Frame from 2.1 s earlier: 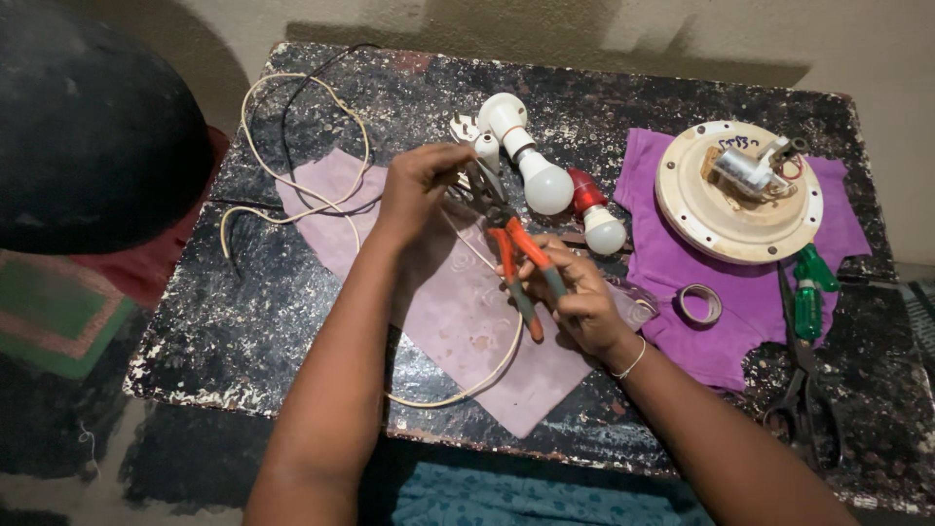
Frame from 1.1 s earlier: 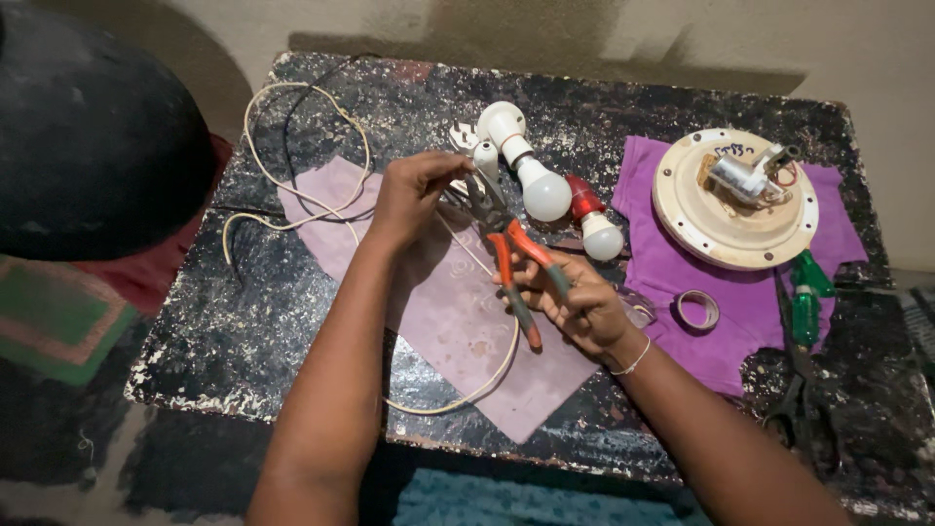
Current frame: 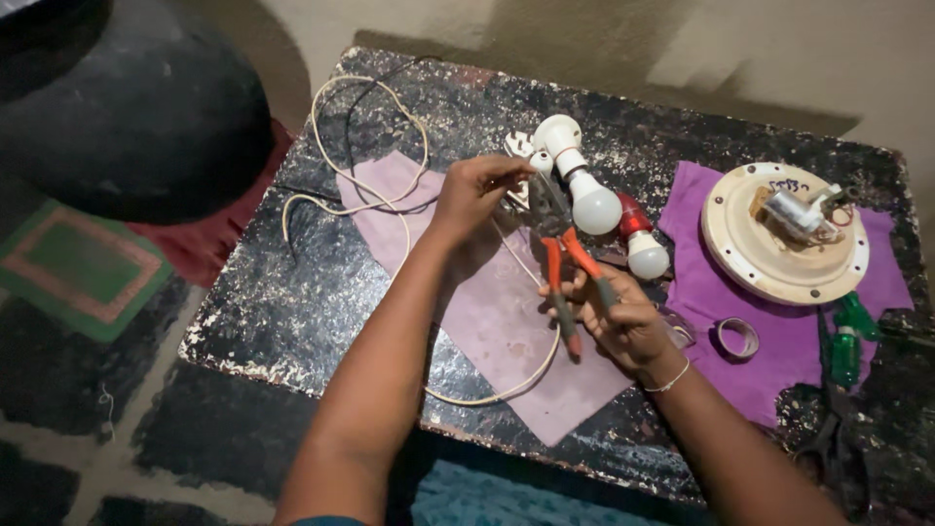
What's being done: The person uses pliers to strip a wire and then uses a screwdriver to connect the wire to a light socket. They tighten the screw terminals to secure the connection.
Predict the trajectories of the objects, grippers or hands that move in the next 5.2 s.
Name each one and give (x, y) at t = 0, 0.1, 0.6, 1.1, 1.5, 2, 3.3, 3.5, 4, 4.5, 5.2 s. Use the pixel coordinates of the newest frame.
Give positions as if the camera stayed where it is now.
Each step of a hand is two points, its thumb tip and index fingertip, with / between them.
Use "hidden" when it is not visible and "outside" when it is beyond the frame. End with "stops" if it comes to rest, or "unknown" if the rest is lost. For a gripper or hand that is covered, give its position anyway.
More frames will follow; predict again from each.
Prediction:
orange-handled pliers: (558, 237) (561, 239) (561, 236) (555, 253) (857, 277) (908, 387) (901, 390) stops
long white wire: (408, 237) (409, 236) (401, 237) (397, 220) (404, 214) (415, 223) (406, 244) (406, 244) (409, 244) (419, 244) (423, 247)
small bulb in red socket: (638, 237) (638, 237) (638, 237) (638, 237) (638, 237) (638, 237) (663, 260) (667, 263) (642, 253) (621, 244) (621, 244)
left hand: (510, 185)/(529, 167) (515, 179)/(526, 167) (511, 175)/(521, 160) (490, 160)/(488, 155) (480, 139)/(480, 151) (488, 142)/(493, 147) (467, 139)/(484, 155) (505, 156)/(511, 176) (493, 163)/(498, 177) (525, 164)/(533, 183) (494, 161)/(490, 130)
right hand: (608, 319)/(577, 284) (605, 322)/(574, 283) (609, 322)/(581, 283) (612, 335)/(582, 302) (838, 380)/(843, 322) (910, 415)/(921, 413) (575, 235)/(592, 184) (574, 238)/(590, 185) (573, 238)/(590, 193) (521, 259)/(531, 213) (542, 251)/(532, 235)

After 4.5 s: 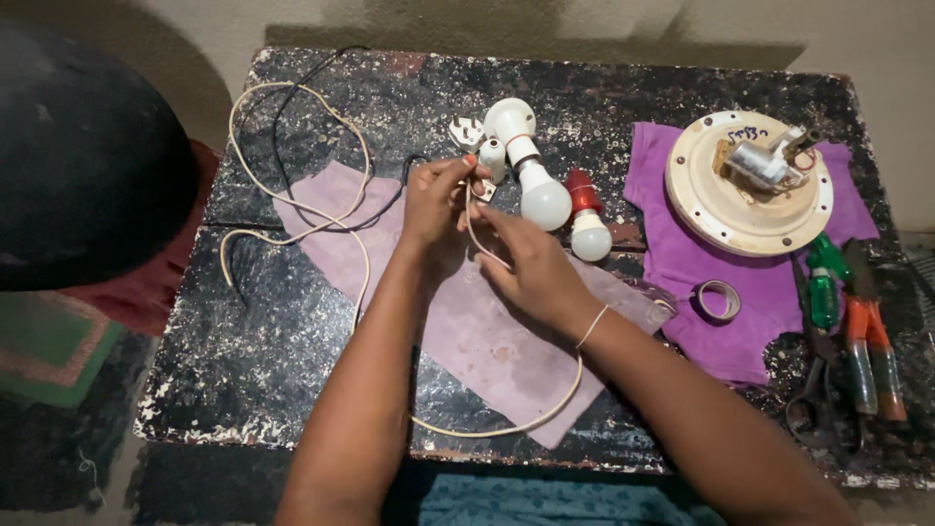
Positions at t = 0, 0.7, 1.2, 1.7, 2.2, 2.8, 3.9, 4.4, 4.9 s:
long white wire: (368, 260) (375, 264) (358, 226) (342, 223) (357, 247) (361, 247) (387, 249) stops
white electrical plug: (466, 133) (466, 133) (474, 134) (430, 131) (440, 162) (450, 173) (414, 139) (445, 148) (485, 176)
green screwdriver with bare metal shaft: (831, 257) (831, 257) (831, 257) (831, 257) (831, 257) (831, 257) (831, 257) (873, 220) outside
left hand: (467, 155)/(479, 173) (436, 151)/(425, 118) (478, 158)/(478, 106) (411, 118)/(422, 100) (458, 180)/(439, 135) (454, 186)/(444, 112) (439, 141)/(385, 105) (466, 148)/(438, 106) (498, 187)/(496, 150)
right hand: (480, 259)/(482, 208) (500, 245)/(488, 229) (499, 247)/(492, 238) (494, 247)/(486, 237) (498, 251)/(484, 232) (495, 255)/(485, 234) (805, 139)/(814, 142) (836, 252)/(855, 245) (896, 146)/(913, 136)

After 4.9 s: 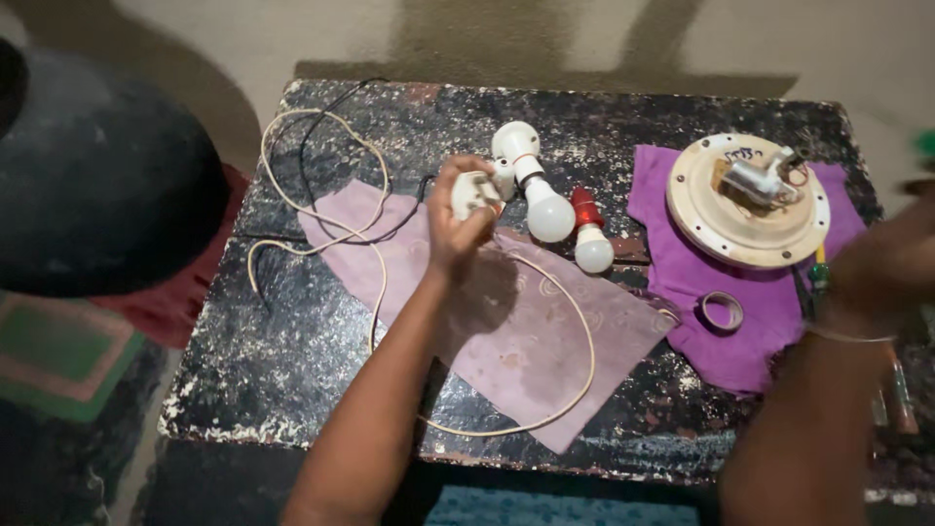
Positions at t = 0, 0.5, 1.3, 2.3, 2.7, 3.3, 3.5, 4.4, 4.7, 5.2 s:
white electrical plug: (473, 196) (484, 208) (492, 212) (497, 213) (488, 209) (478, 205) (482, 205) (490, 204) stops
green screwdriver with bare metal shaft: (923, 149) (558, 271) (558, 268) (562, 238) (560, 231) (555, 246) (557, 244) (571, 234) stops
left hand: (488, 207)/(485, 172) (471, 221)/(498, 181) (475, 219)/(505, 186) (486, 226)/(507, 195) (478, 212)/(499, 188) (462, 208)/(484, 181) (468, 209)/(490, 180) (474, 208)/(505, 171) (478, 212)/(512, 168) (482, 216)/(515, 173)
right hand: (863, 157)/(880, 147) (563, 299)/(583, 283) (557, 288)/(575, 267) (570, 247)/(583, 232) (566, 239)/(578, 224) (561, 260)/(579, 241) (564, 253)/(582, 235) (581, 246)/(605, 230) (576, 246)/(602, 231) (573, 246)/(597, 228)

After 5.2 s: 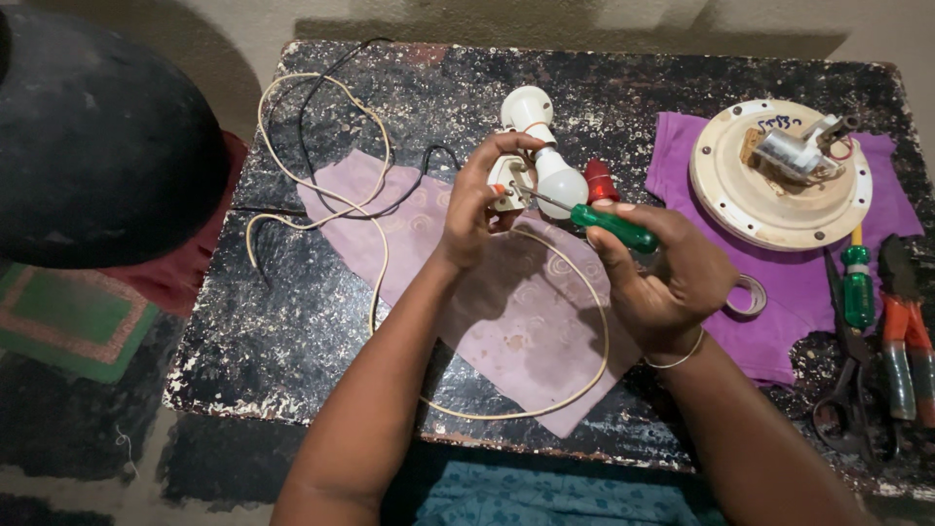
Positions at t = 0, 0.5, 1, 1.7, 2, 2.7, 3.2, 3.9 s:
white electrical plug: (508, 183) (507, 192) (506, 203) (503, 209) (496, 186) (477, 186) (483, 186) (499, 185)
green screwdriver with bare metal shaft: (587, 216) (582, 221) (566, 225) (558, 229) (579, 218) (558, 216) stops
left hand: (495, 191)/(533, 144) (484, 171)/(532, 168) (486, 168)/(530, 192) (484, 160)/(526, 200) (471, 172)/(507, 175) (430, 155)/(496, 167) (435, 157)/(501, 169) (476, 170)/(507, 173)
right hand: (593, 226)/(621, 207) (581, 230)/(607, 211) (573, 238)/(587, 229) (567, 244)/(573, 234) (587, 220)/(596, 210) (576, 241)/(565, 212) (580, 235)/(569, 213) (580, 238)/(572, 209)

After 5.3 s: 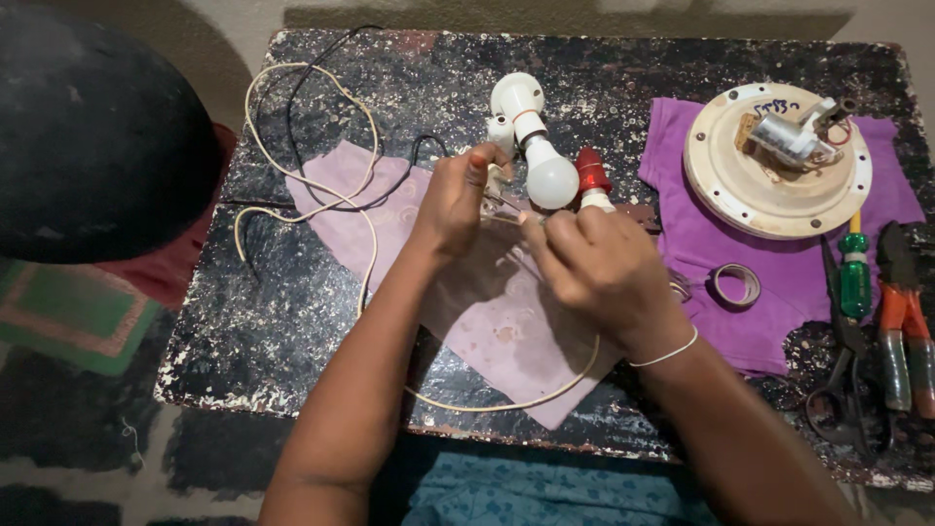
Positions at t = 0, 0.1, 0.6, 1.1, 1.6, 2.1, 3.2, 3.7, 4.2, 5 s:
green screwdriver with bare metal shaft: (535, 219) (540, 227) (563, 219) (550, 225) (553, 222) (559, 222) (564, 212) (554, 221) (571, 231) (551, 218)
left hand: (477, 157)/(504, 174) (460, 159)/(497, 168) (461, 174)/(495, 161) (468, 161)/(501, 165) (461, 165)/(499, 168) (441, 166)/(496, 170) (443, 155)/(499, 160) (448, 160)/(505, 167) (469, 174)/(505, 168) (452, 172)/(499, 171)
right hand: (553, 244)/(543, 227) (552, 246)/(547, 237) (553, 227)/(557, 210) (549, 246)/(537, 214) (551, 246)/(540, 213) (539, 230)/(555, 201) (556, 230)/(563, 204) (546, 237)/(551, 214) (556, 232)/(563, 219) (548, 235)/(545, 204)

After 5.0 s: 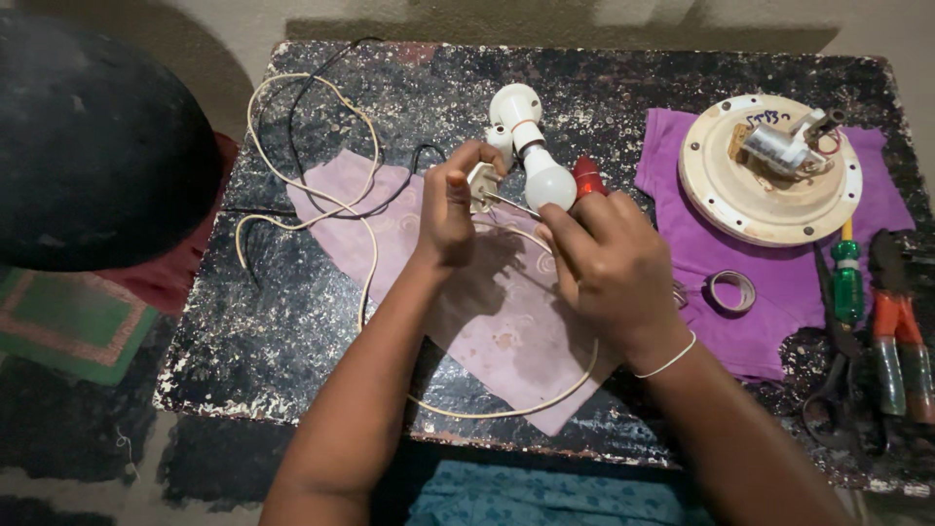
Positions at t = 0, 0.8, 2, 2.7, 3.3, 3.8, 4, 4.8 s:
left hand: (452, 177)/(498, 176) (453, 174)/(496, 179) (446, 162)/(488, 173) (438, 164)/(485, 172) (440, 164)/(487, 168) (447, 166)/(490, 173) stops

